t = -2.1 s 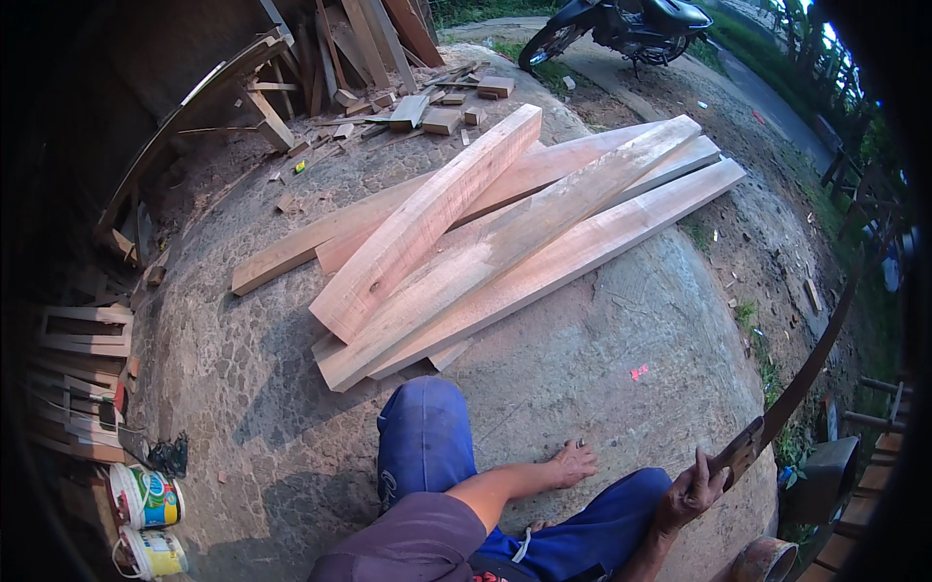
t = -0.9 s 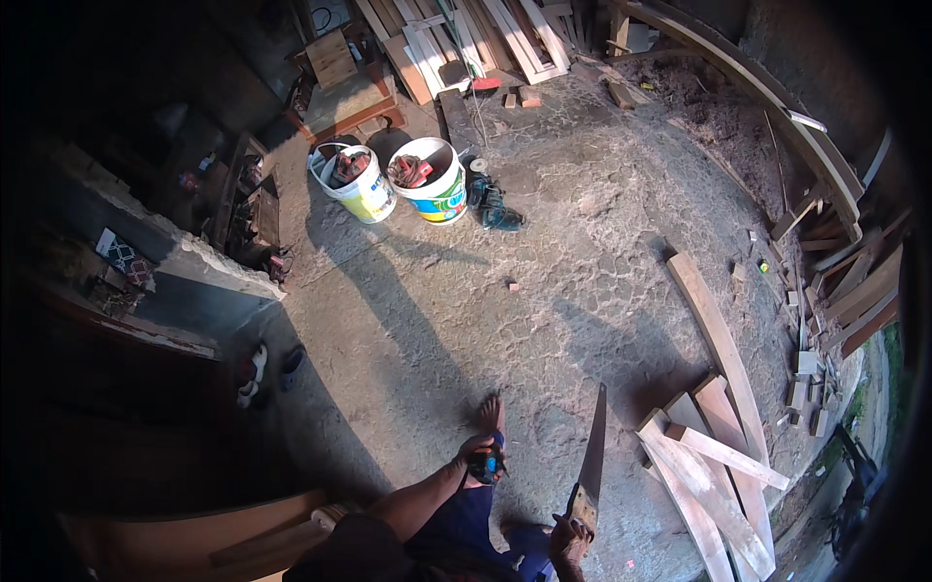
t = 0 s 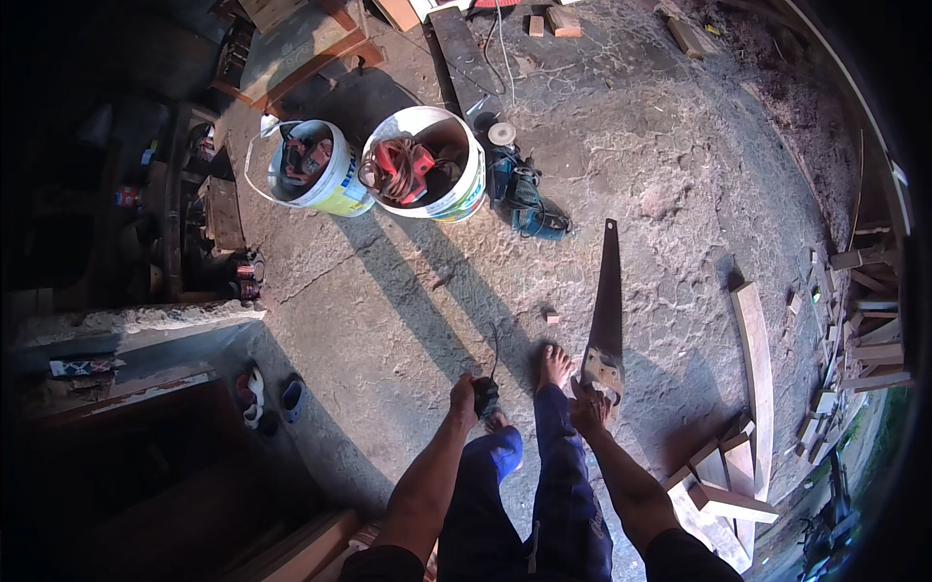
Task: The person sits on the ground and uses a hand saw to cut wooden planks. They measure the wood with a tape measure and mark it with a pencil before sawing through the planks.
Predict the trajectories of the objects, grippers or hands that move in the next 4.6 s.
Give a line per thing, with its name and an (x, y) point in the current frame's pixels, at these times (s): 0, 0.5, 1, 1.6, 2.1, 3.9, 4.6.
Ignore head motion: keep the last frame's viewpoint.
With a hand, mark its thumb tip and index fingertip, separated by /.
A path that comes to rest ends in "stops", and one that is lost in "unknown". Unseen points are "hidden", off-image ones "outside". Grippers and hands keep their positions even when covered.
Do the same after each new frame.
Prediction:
hand saw with wooden handle: (606, 320) (596, 262) (582, 265) stops
black and orange tape measure: (485, 397) (509, 292) (516, 285) (516, 285) hidden hidden hidden
green pencil: (480, 425) (489, 347) (495, 289) (495, 289) hidden hidden hidden
smartphone in black flip case: hidden hidden hidden hidden hidden (114, 315) (99, 302)
left hand: (465, 370)/(484, 381) (490, 277)/(496, 287) (479, 327)/(469, 323) (350, 385)/(351, 384) (260, 321)/(277, 321) (108, 299)/(106, 318) (100, 293)/(108, 305)
right hand: (571, 402)/(573, 379) (577, 334)/(578, 313) (563, 384)/(570, 364) (385, 337)/(403, 325) (240, 235)/(253, 228) (123, 308)/(125, 321) (95, 293)/(94, 300)

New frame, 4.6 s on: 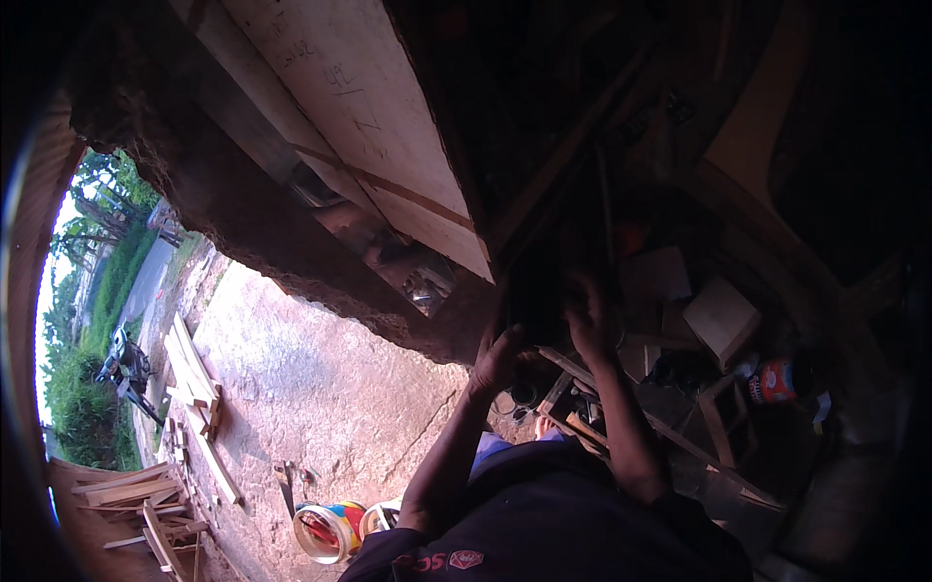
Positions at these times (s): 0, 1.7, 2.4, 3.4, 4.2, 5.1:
smartphone in black flip case: (536, 295) (544, 300) (544, 305) (505, 274) (514, 227) (514, 227)
left hand: (517, 328)/(519, 306) (517, 337)/(501, 306) (538, 338)/(539, 322) (510, 317)/(507, 303) (498, 321)/(489, 313) (469, 489)/(474, 489)
right hand: (565, 297)/(564, 278) (579, 302)/(577, 284) (579, 308)/(578, 288) (526, 307)/(536, 292) (557, 469)/(554, 464) (574, 402)/(577, 400)

